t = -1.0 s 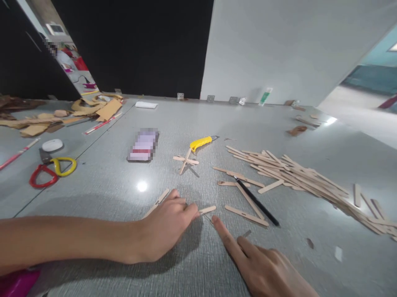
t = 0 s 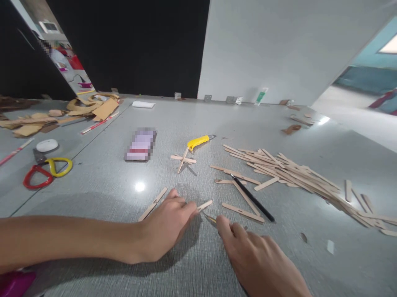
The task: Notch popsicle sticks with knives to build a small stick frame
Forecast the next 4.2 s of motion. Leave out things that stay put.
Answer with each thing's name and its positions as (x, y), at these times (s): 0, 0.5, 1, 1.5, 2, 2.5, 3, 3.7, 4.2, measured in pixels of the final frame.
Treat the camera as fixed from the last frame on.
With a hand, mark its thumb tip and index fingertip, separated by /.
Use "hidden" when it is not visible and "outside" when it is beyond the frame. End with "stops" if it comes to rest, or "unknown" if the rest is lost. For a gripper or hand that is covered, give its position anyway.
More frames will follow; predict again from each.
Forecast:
wooden popsicle stick: (202, 207) (205, 211) (205, 212) (205, 213) (206, 218) (215, 222) (210, 226) (200, 206) (194, 184)
gold and black utility knife: (214, 221) (214, 220) (213, 219) (212, 219) (213, 222) (247, 205) (240, 210) (237, 195) (240, 196)
left hand: (208, 201)/(203, 216) (212, 201)/(201, 216) (212, 201)/(202, 217) (213, 201)/(201, 217) (211, 203)/(201, 217) (208, 203)/(214, 210) (203, 220)/(213, 226) (212, 196)/(209, 200) (204, 168)/(205, 177)
right hand: (255, 233)/(234, 220) (254, 230)/(233, 214) (251, 222)/(230, 214) (247, 222)/(228, 216) (247, 217)/(233, 223) (252, 193)/(248, 201) (244, 199)/(240, 201) (258, 199)/(242, 179) (256, 198)/(245, 181)

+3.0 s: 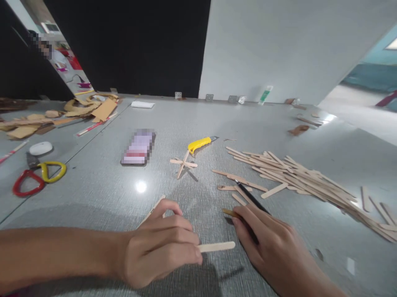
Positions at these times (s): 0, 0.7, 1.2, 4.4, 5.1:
wooden popsicle stick: (210, 247) (199, 219) (193, 194) (207, 263) (207, 263)
gold and black utility knife: (243, 222) (241, 206) (244, 205) (338, 235) (243, 215)
left hand: (201, 239)/(213, 246) (212, 207)/(210, 212) (204, 176)/(205, 185) (216, 236)/(199, 235) (215, 237)/(201, 235)
right hand: (248, 210)/(244, 211) (263, 211)/(246, 187) (261, 208)/(248, 189) (317, 183)/(304, 211) (305, 226)/(254, 178)

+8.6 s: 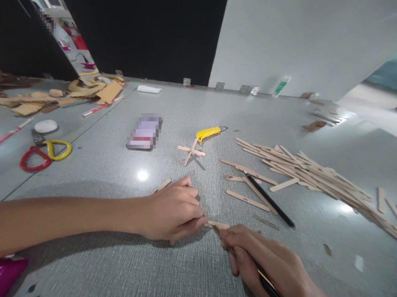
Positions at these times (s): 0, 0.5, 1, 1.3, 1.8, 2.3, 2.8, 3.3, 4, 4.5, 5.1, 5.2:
wooden popsicle stick: (214, 224) (216, 226) (211, 243) (216, 239) (213, 240) (213, 239) stops
gold and black utility knife: (259, 272) (274, 249) (290, 225) (271, 230) (267, 239) (267, 239) (266, 240) (270, 246) (267, 236) (267, 234) (265, 245) (264, 243)
left hand: (219, 211)/(199, 215) (220, 209)/(201, 215) (216, 226)/(207, 217) (219, 227)/(211, 215) (217, 222)/(202, 217) (217, 222)/(202, 217) (217, 223)/(202, 218) (219, 222)/(204, 217) stops
right hand: (249, 234)/(234, 237) (278, 241)/(258, 210) (325, 162)/(318, 228) (295, 171)/(290, 228) (288, 187)/(284, 243) (284, 189)/(282, 242) (286, 190)/(280, 242) (288, 199)/(286, 246) (287, 187)/(281, 237) (287, 187)/(279, 235) (276, 195)/(279, 244) (275, 198)/(278, 245)

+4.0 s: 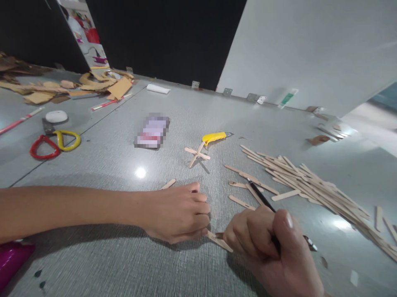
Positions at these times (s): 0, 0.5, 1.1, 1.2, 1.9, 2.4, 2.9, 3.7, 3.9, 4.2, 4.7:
gold and black utility knife: (271, 242) (271, 240) (269, 250) (268, 248) (280, 254) (267, 248) (269, 250) (272, 252) (270, 254) (272, 264) (269, 266)
right hand: (295, 197)/(283, 243) (295, 197)/(281, 242) (284, 204)/(281, 251) (283, 206)/(280, 252) (286, 206)/(287, 255) (280, 205)/(281, 251) (280, 202)/(282, 249) (280, 207)/(284, 254) (283, 213)/(284, 258) (276, 221)/(281, 266) (268, 230)/(275, 269)

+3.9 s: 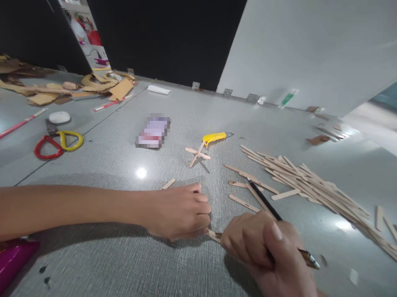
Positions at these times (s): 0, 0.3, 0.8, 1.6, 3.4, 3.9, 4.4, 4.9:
wooden popsicle stick: (215, 237) (213, 235) (211, 234) (217, 230) (216, 240) (218, 247) stops
gold and black utility knife: (269, 251) (270, 260) (268, 262) (275, 228) (282, 272) (282, 270) (285, 267) (285, 274)
left hand: (221, 222)/(205, 217) (220, 221)/(205, 218) (218, 221)/(205, 217) (219, 220)/(211, 217) (214, 257)/(232, 246) (212, 256)/(231, 258) (211, 254)/(231, 258) (213, 261)/(230, 258)
right hand: (281, 210)/(282, 255) (275, 218)/(280, 263) (266, 227)/(274, 266) (296, 182)/(290, 227) (245, 230)/(250, 250) (244, 232)/(253, 253) stops

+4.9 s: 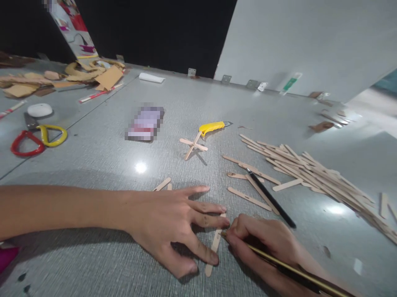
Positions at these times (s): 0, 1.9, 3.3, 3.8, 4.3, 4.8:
wooden popsicle stick: (216, 243) hidden (207, 239) stops
gold and black utility knife: (288, 271) (244, 267) (225, 207) (223, 203) (226, 208) (221, 197)
left hand: (210, 259)/(229, 254) (277, 271)/(279, 261) (269, 218)/(250, 208) (267, 214)/(248, 205) (267, 218)/(249, 209) (265, 200)/(246, 199)
right hand: (243, 224)/(254, 245) (264, 196)/(272, 198) unknown

